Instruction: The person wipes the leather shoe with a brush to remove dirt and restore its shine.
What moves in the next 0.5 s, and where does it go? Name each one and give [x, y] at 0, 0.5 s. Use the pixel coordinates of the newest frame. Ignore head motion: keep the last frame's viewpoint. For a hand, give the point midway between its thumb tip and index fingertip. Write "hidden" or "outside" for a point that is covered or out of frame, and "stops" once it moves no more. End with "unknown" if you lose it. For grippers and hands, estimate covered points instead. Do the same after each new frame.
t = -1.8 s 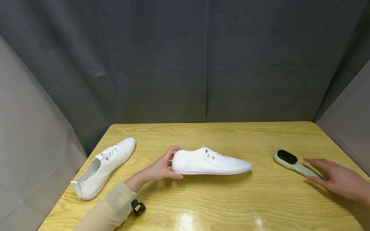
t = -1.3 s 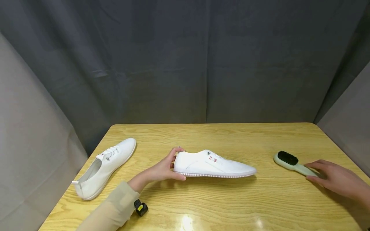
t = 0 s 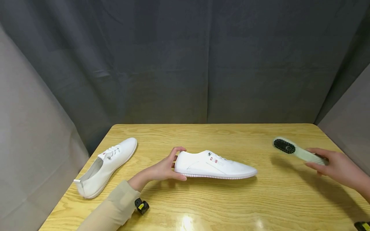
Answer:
pale green shoe brush: [298, 151] [282, 143]
right hand: [306, 156] [291, 152]

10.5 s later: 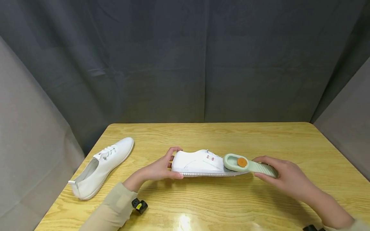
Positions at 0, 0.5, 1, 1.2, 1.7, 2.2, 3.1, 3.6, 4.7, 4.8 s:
pale green shoe brush: [250, 166] [249, 168] [257, 162] [250, 168] [255, 167] [262, 162] [275, 161] [263, 159] stops
right hand: [257, 168] [256, 169] [263, 164] [257, 171] [261, 168] [269, 164] [281, 162] [270, 161] stops

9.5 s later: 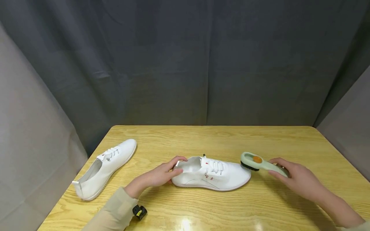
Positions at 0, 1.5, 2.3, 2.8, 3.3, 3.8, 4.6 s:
pale green shoe brush: [264, 164] [255, 179] [252, 186] [282, 173] [264, 184] [270, 169] [268, 166]
right hand: [269, 167] [262, 179] [260, 185] [286, 174] [271, 184] [276, 170] [273, 167]

